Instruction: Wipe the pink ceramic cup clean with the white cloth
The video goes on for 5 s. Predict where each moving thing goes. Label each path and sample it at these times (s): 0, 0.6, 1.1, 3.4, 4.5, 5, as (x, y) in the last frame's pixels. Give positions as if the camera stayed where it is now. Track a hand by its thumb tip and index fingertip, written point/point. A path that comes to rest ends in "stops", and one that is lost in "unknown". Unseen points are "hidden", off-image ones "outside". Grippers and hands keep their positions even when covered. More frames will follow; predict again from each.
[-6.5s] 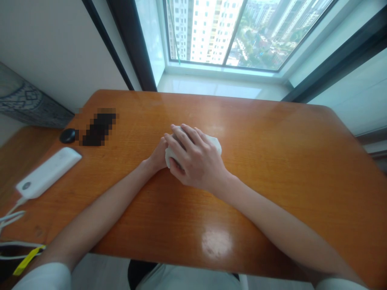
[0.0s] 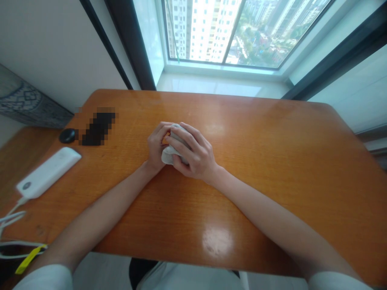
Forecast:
white cloth: (176, 146) (177, 144) (177, 143) (176, 145) (208, 133) (216, 142)
left hand: (180, 134)/(178, 134) (182, 132)/(178, 136) (180, 133)/(177, 134) (185, 138)/(180, 134) (172, 130)/(172, 130) (170, 129)/(171, 128)
right hand: (174, 152)/(164, 140) (176, 151)/(164, 138) (176, 149)/(165, 136) (177, 154)/(164, 139) (228, 111)/(200, 112) (230, 119)/(217, 118)

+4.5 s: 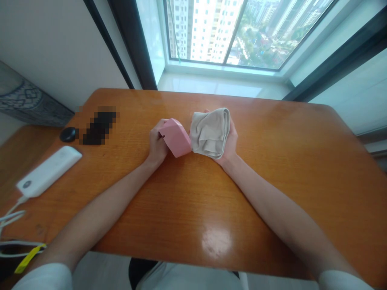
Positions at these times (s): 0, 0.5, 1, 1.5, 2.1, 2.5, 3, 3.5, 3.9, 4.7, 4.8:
pink ceramic cup: (176, 137) (175, 136) (176, 136) (179, 137) (178, 138) (181, 137) (183, 136) (186, 141) (190, 143) (186, 141) (188, 140)
white cloth: (210, 133) (218, 142) (216, 150) (218, 152) (218, 152) (218, 153) (221, 151) (194, 141) (198, 129) (197, 130) (202, 129)
left hand: (173, 129)/(173, 129) (172, 128)/(173, 128) (172, 129)/(173, 127) (172, 130)/(174, 128) (173, 129)/(174, 128) (175, 131)/(176, 128) (176, 132)/(177, 122) (189, 145)/(187, 129) (196, 152)/(187, 131) (193, 149)/(187, 133) (193, 150)/(187, 130)
right hand: (231, 111)/(202, 112) (232, 119)/(220, 118) (221, 160)/(219, 154) (227, 163)/(224, 162) (227, 157)/(224, 161) (231, 171)/(223, 167) (232, 133)/(236, 136) (193, 146)/(194, 148) (190, 128)/(186, 122) (193, 124)/(185, 117) (203, 120)/(193, 114)

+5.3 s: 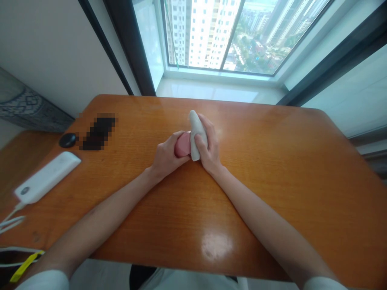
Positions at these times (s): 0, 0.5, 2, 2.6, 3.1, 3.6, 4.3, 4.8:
white cloth: (197, 135) (192, 139) (199, 132) (188, 138) (198, 131) (200, 132) (196, 132) (200, 132)
right hand: (195, 139)/(193, 117) (190, 140)/(185, 123) (202, 130)/(190, 128) (192, 139)/(183, 127) (202, 131)/(190, 127) (202, 131)/(191, 126) (200, 133)/(189, 133) (204, 134)/(196, 125)

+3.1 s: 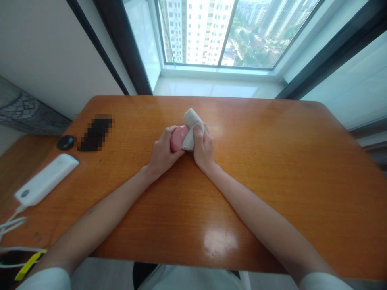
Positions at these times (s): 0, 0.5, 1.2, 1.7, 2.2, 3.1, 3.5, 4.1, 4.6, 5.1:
pink ceramic cup: (180, 138) (180, 138) (178, 137) (182, 136) (180, 138) (183, 137) (181, 137) (178, 138) (176, 140) (171, 142)
white cloth: (192, 129) (195, 129) (190, 129) (194, 130) (191, 130) (198, 129) (196, 128) (182, 134) (185, 134) (181, 135)
left hand: (186, 145)/(178, 131) (186, 145)/(177, 131) (186, 145)/(177, 131) (187, 146)/(181, 131) (186, 146)/(180, 132) (188, 148)/(177, 133) (189, 147)/(174, 132) (182, 140)/(179, 128) (180, 139)/(176, 123) (183, 141)/(177, 122)
right hand: (196, 129)/(185, 125) (197, 129)/(186, 124) (194, 130)/(184, 131) (198, 131)/(190, 123) (195, 130)/(186, 127) (204, 125)/(192, 128) (199, 130)/(189, 121) (183, 142)/(175, 124) (183, 142)/(176, 123) (179, 142)/(171, 126)

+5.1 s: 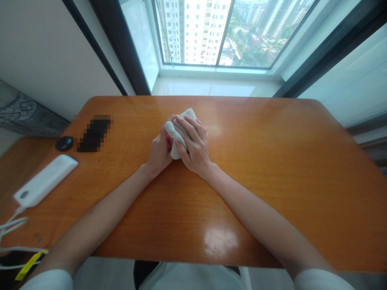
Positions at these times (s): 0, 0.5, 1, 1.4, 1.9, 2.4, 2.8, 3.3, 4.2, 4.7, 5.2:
pink ceramic cup: (170, 141) (178, 134) (181, 134) (181, 135) (179, 136) (172, 141) (177, 137) (176, 137) stops
white cloth: (180, 134) (191, 126) (195, 127) (194, 127) (190, 130) (180, 134) (185, 132) stops
black smartphone: (94, 135) (94, 135) (94, 135) (94, 135) (94, 135) (94, 135) (94, 135) (94, 135) (94, 135) (93, 133) (101, 154)
left hand: (181, 140)/(176, 122) (187, 143)/(175, 122) (186, 144)/(177, 127) (186, 144)/(177, 127) (184, 143)/(176, 130) (181, 143)/(176, 133) (182, 142)/(176, 130) (180, 142)/(177, 133) (177, 144)/(171, 122) (107, 132)/(79, 127) (120, 165)/(75, 142)
right hand: (178, 141)/(169, 125) (196, 127)/(188, 116) (197, 125)/(187, 122) (198, 126)/(187, 122) (190, 132)/(182, 121) (181, 139)/(174, 127) (187, 134)/(179, 123) (178, 142)/(170, 128) (187, 133)/(181, 118) stops

